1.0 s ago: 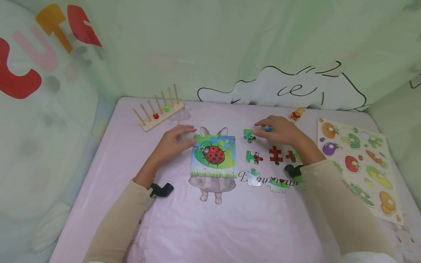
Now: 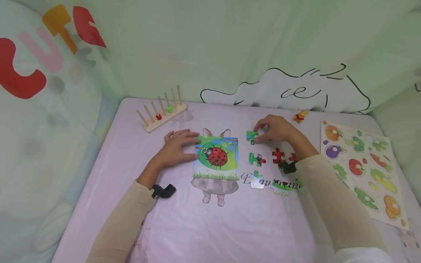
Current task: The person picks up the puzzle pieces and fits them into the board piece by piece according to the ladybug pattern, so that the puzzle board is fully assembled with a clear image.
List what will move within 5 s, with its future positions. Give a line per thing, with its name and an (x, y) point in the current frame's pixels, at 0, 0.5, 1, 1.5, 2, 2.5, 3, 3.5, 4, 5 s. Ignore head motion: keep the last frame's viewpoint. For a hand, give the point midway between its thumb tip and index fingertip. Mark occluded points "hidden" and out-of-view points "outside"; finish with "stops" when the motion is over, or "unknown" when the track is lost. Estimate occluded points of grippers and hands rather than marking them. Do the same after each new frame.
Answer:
green corner jigsaw piece: (252, 137) (252, 136) (253, 135) (250, 134) (240, 135) (227, 137) (214, 138) (206, 141) stops
right hand: (264, 136) (265, 136) (267, 135) (265, 133) (252, 131) (239, 133) (228, 135) (221, 138) stops

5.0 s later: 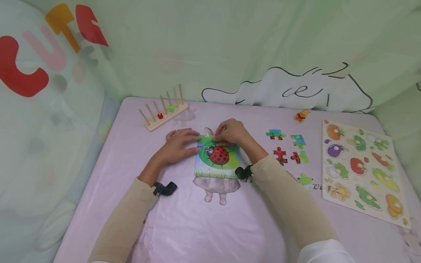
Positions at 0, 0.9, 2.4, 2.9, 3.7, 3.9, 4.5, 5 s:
right hand: (224, 139) (225, 140) (247, 130) (273, 127) (290, 132) stops

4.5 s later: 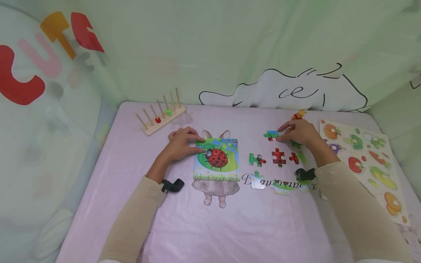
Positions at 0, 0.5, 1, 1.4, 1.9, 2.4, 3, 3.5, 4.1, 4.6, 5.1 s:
blue, green and red edge jigsaw piece: (273, 135) (273, 135) (273, 134) (270, 134) (259, 136) (246, 139) (231, 143) (219, 144) stops
right hand: (287, 134) (287, 134) (288, 133) (286, 133) (274, 134) (262, 138) (247, 140) (237, 142) (234, 142) (235, 141) (236, 144)

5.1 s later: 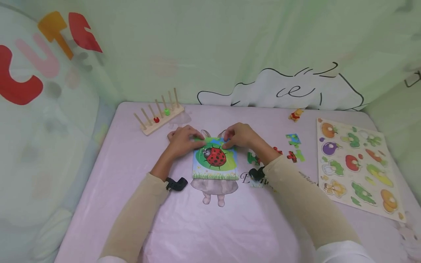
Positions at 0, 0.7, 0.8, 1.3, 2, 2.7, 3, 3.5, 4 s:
left hand: (214, 141) (214, 141) (215, 141) (217, 141) (220, 148) stops
right hand: (234, 143) (235, 145) (235, 145) (235, 145) (235, 145) (234, 145) (234, 144) (248, 139) (270, 138)

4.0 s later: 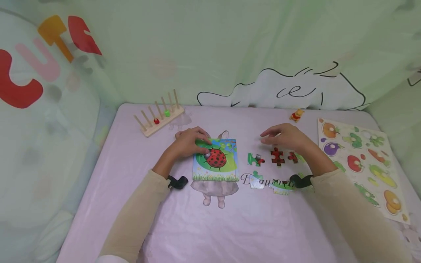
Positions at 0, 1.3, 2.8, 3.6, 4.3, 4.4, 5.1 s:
blue and green corner jigsaw piece: hidden (294, 139) (281, 137) (249, 143) (230, 147) (230, 146) (226, 146)
right hand: (270, 139) (303, 139) (290, 133) (258, 138) (243, 142) (243, 142) (240, 143)

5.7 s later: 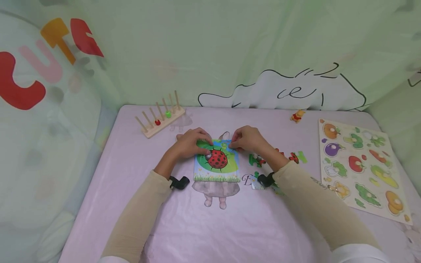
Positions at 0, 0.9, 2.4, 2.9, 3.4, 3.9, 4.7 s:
left hand: (221, 150) (232, 145) (235, 148) (235, 149) (235, 149) (221, 151) (212, 154)
right hand: (241, 145) (244, 145) (241, 145) (241, 144) (241, 144) (241, 144) (255, 149)

